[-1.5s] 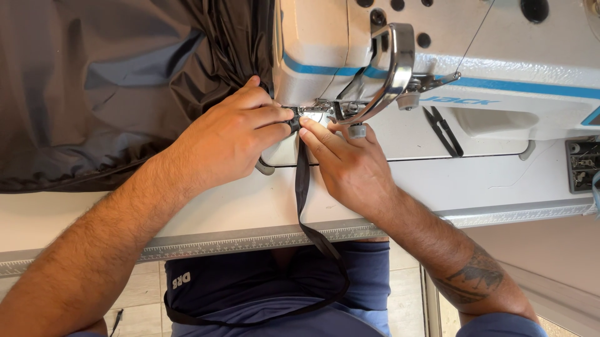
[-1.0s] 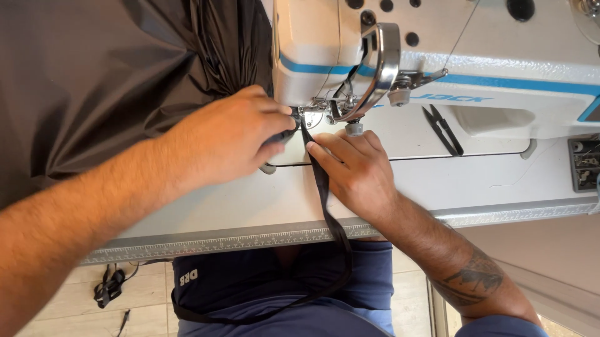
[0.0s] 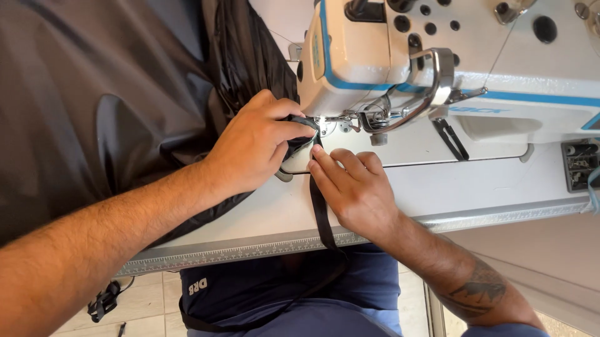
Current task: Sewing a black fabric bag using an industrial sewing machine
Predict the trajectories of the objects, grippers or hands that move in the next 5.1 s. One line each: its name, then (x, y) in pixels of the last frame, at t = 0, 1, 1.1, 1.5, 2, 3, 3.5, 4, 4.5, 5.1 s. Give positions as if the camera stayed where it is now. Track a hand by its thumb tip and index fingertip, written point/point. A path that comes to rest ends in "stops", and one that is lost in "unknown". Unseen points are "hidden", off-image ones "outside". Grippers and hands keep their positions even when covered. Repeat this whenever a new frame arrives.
black fabric bag: (122, 103) (165, 83) (169, 79) (166, 84) (157, 87) (147, 87) (134, 108) (116, 143) (116, 174) (162, 170)
black binding strip: (326, 236) (331, 228) (332, 227) (328, 230) (327, 228) (326, 228) (325, 227) (333, 235) (346, 240) (348, 217)
left hand: (279, 135)/(313, 133) (295, 148)/(298, 142) (300, 149)/(311, 138) (300, 138)/(315, 139) (274, 144)/(308, 128) (287, 138)/(287, 151) (285, 144)/(307, 140) (290, 153)/(305, 151) (300, 158)/(310, 155) (301, 146)/(314, 143)
right hand: (323, 174)/(314, 162) (337, 178)/(319, 161) (337, 177)/(320, 161) (334, 181)/(314, 161) (333, 184)/(312, 162) (344, 163)/(319, 143) (342, 162)/(319, 142) (340, 167)/(320, 141) (346, 175)/(325, 169) (352, 185)/(334, 174)

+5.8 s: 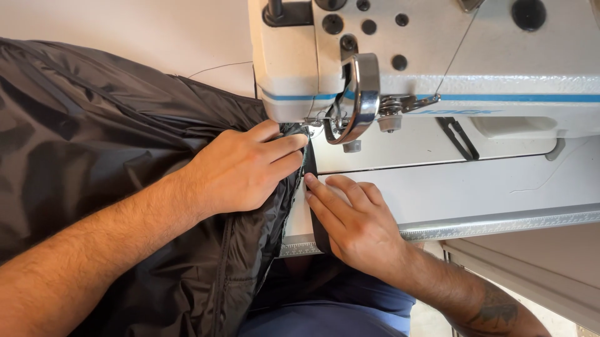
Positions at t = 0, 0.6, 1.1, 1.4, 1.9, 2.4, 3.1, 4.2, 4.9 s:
black fabric bag: (141, 183) (146, 176) (133, 181) (130, 189) (120, 187) (126, 153) (126, 196) (140, 201) (135, 202)
black binding strip: (320, 229) (320, 223) (321, 220) (321, 224) (317, 226) (306, 223) (318, 222) (297, 206) (301, 218)
left hand: (282, 159)/(295, 161) (287, 165)/(288, 160) (282, 168)/(292, 164) (280, 172)/(290, 165) (278, 173)/(289, 163) (264, 163)/(279, 158) (282, 165)/(288, 159) (283, 162)/(291, 165) (284, 167)/(288, 169)
right hand: (329, 212)/(306, 195) (334, 210)/(311, 192) (340, 162)/(313, 142) (334, 164)/(302, 149) (333, 166)/(305, 153) (318, 169)/(297, 154) (321, 163)/(301, 148) (302, 247)/(292, 235) (321, 171)/(303, 162)

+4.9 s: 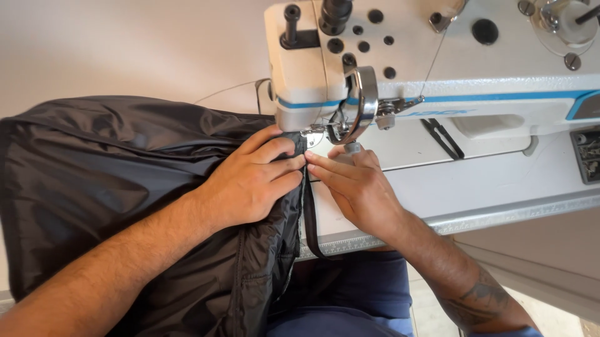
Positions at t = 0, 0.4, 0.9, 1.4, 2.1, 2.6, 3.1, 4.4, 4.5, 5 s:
black fabric bag: (159, 211) (162, 244) (171, 250) (169, 244) (155, 234) (181, 250) (192, 250) (198, 264) (199, 264) (200, 260)
black binding strip: (310, 220) (316, 230) (317, 232) (316, 228) (317, 222) (326, 219) (324, 225) (325, 217) stops
left hand: (294, 171)/(296, 174) (290, 180)/(287, 185) (287, 181)/(291, 174) (286, 181)/(288, 162) (288, 178)/(292, 156) (293, 174)/(293, 153) (272, 196)/(295, 191) (280, 205)/(296, 200) stops
right hand: (326, 175)/(309, 168) (320, 183)/(302, 168) (321, 176)/(297, 164) (318, 176)/(300, 164) (321, 176)/(301, 161) (316, 171)/(299, 154) (318, 178)/(296, 165) stops

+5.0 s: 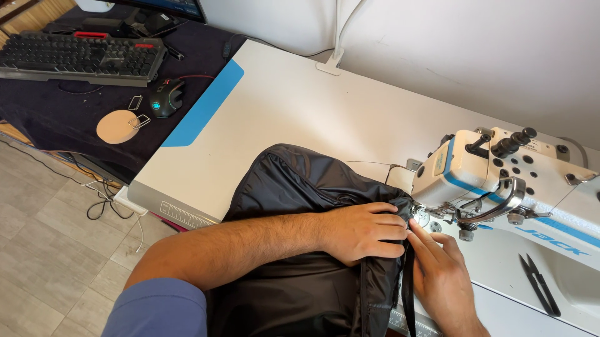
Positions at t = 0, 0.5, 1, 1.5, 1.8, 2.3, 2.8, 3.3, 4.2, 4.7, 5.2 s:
black fabric bag: (304, 255) (304, 256) (302, 257) (301, 257) (301, 257) (300, 256) (301, 258) (302, 260) (303, 261) (305, 256) (307, 242)
black binding strip: (408, 283) (408, 285) (408, 288) (407, 288) (407, 287) (407, 288) (411, 292) (412, 291) (412, 293) (414, 291) (418, 272)
right hand: (417, 252)/(408, 228) (418, 252)/(409, 228) (418, 252)/(409, 229) (417, 252)/(409, 229) (418, 251)/(409, 229) (416, 251)/(409, 229) (424, 262)/(410, 248) (421, 266)/(411, 254) (421, 264)/(411, 253) (429, 271)/(410, 252) (418, 294)/(414, 283)

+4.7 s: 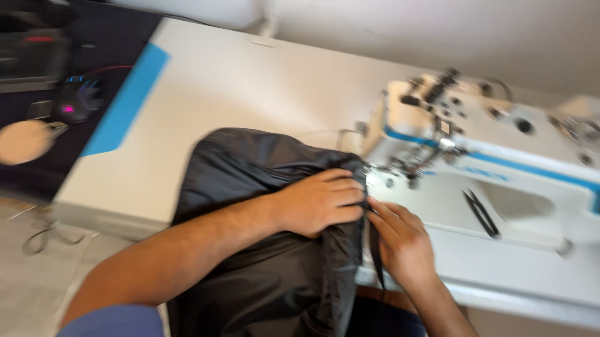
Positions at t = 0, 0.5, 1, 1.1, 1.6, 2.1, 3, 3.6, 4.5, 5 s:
black fabric bag: (267, 239) (266, 225) (268, 221) (269, 220) (265, 221) (272, 218) (276, 208) stops
black binding strip: (376, 248) (377, 230) (374, 239) (375, 238) (370, 240) (374, 238) (372, 234) (373, 236) stops
left hand: (344, 218)/(357, 213) (340, 214)/(359, 207) (351, 204)/(349, 206) (350, 211)/(347, 205) (340, 208)/(345, 211) (362, 208)/(350, 209) (363, 205)/(356, 207) stops
right hand: (387, 226)/(367, 212) (380, 250)/(376, 240) (372, 275)/(370, 260) (390, 284)/(374, 269) (374, 292)/(364, 282) (385, 225)/(378, 222) (388, 218)/(373, 212) (386, 224)/(374, 220) (385, 222)/(371, 211) (386, 220)/(373, 205)

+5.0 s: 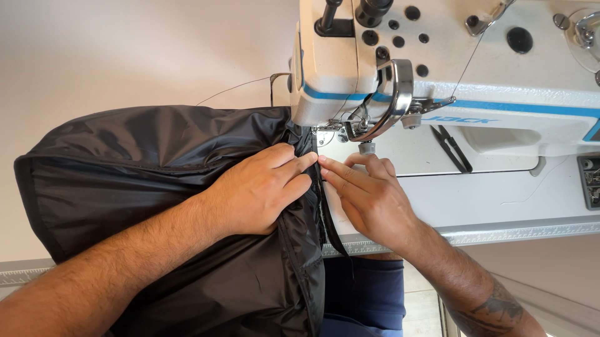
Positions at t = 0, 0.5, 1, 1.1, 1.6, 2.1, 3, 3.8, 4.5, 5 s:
black fabric bag: (183, 223) (188, 223) (191, 217) (190, 216) (188, 214) (190, 209) (196, 217) (196, 215) (193, 207) (189, 207)
black binding strip: (328, 215) (332, 214) (330, 201) (329, 199) (327, 194) (332, 198) (342, 205) (330, 207) stops
left hand: (303, 188)/(300, 188) (310, 182)/(304, 181) (307, 168)/(305, 170) (307, 168)/(305, 170) (308, 169)/(305, 169) (305, 167)/(304, 163) (280, 193)/(281, 189) (278, 205)/(299, 183) (291, 196)/(294, 190) (292, 197)/(293, 193)
right hand: (341, 187)/(323, 172) (343, 181)/(325, 168) (342, 177)/(324, 167) (341, 178)/(323, 169) (339, 178)/(320, 164) (336, 172)/(318, 156) (352, 194)/(345, 196) (345, 218)/(334, 215) (344, 173)/(321, 164) (343, 167)/(319, 157)

